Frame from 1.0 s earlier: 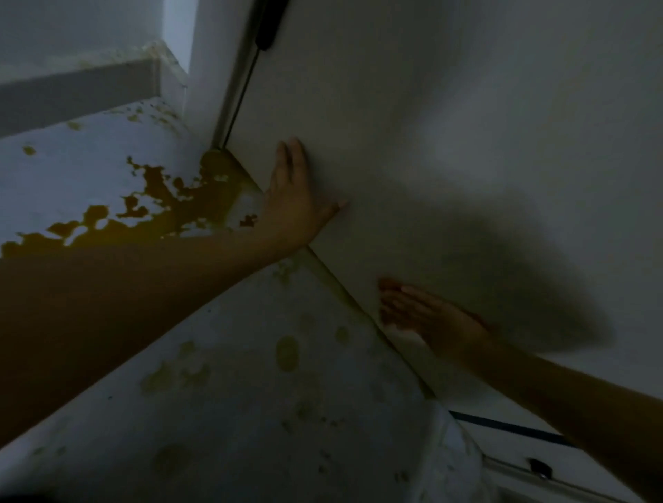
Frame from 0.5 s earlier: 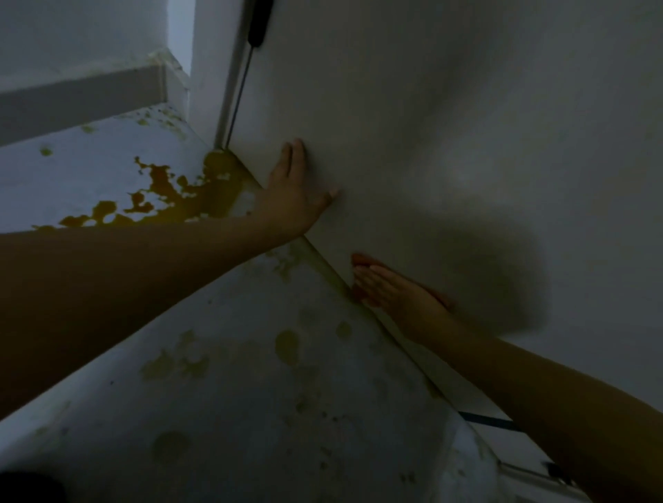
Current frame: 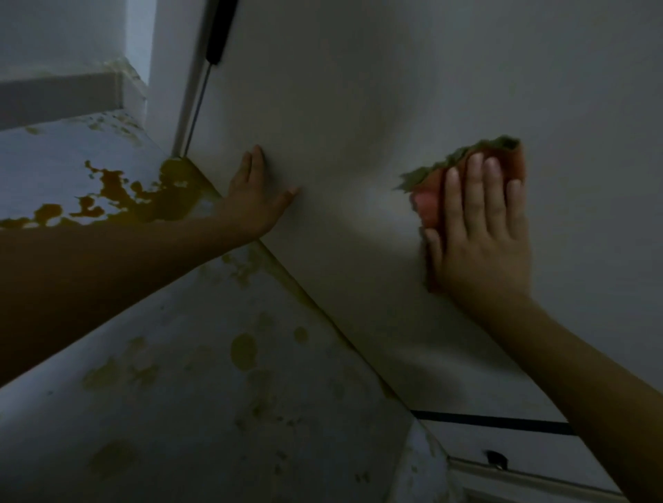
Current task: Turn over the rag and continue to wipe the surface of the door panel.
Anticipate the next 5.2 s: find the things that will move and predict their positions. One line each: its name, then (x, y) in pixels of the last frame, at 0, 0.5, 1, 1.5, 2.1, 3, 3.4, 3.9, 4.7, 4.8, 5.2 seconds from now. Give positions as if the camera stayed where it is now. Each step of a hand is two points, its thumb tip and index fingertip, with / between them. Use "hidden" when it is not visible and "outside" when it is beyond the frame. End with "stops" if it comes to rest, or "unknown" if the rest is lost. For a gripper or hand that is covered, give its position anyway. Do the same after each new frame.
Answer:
orange-red cleaning rag: (464, 202) (366, 267) (311, 174) (346, 177) (341, 294) (385, 347) (417, 307) (364, 331) (379, 347) (384, 359) (441, 377)
left hand: (293, 183)/(251, 144) (291, 180)/(255, 147) (254, 163)/(236, 135) (254, 164)/(239, 138) (292, 202)/(259, 168) (351, 255)/(292, 211) (349, 253)/(290, 210) (352, 256)/(293, 213) (367, 282)/(305, 233) (368, 282)/(305, 234) (375, 279)/(312, 234)
right hand: (435, 216)/(470, 160) (367, 286)/(342, 257) (297, 204)/(274, 164) (342, 200)/(332, 153) (342, 317)/(314, 299) (383, 380)/(362, 356) (410, 320)/(398, 288) (354, 351)/(331, 325) (362, 369)/(341, 348) (370, 377)/(352, 356) (439, 396)/(420, 372)

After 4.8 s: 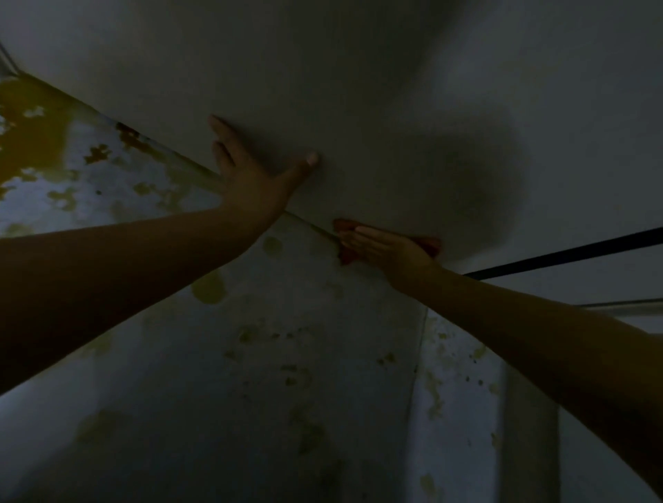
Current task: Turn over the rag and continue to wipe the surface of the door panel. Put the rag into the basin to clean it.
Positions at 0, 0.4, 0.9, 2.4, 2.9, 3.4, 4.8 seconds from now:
orange-red cleaning rag: (379, 241) (445, 238) (546, 187) hidden hidden hidden hidden
left hand: (312, 152)/(208, 118) (317, 143)/(215, 113) (364, 138)/(258, 109) unknown
right hand: (371, 264)/(340, 250) (446, 259)/(417, 241) (528, 151)/(530, 119) unknown

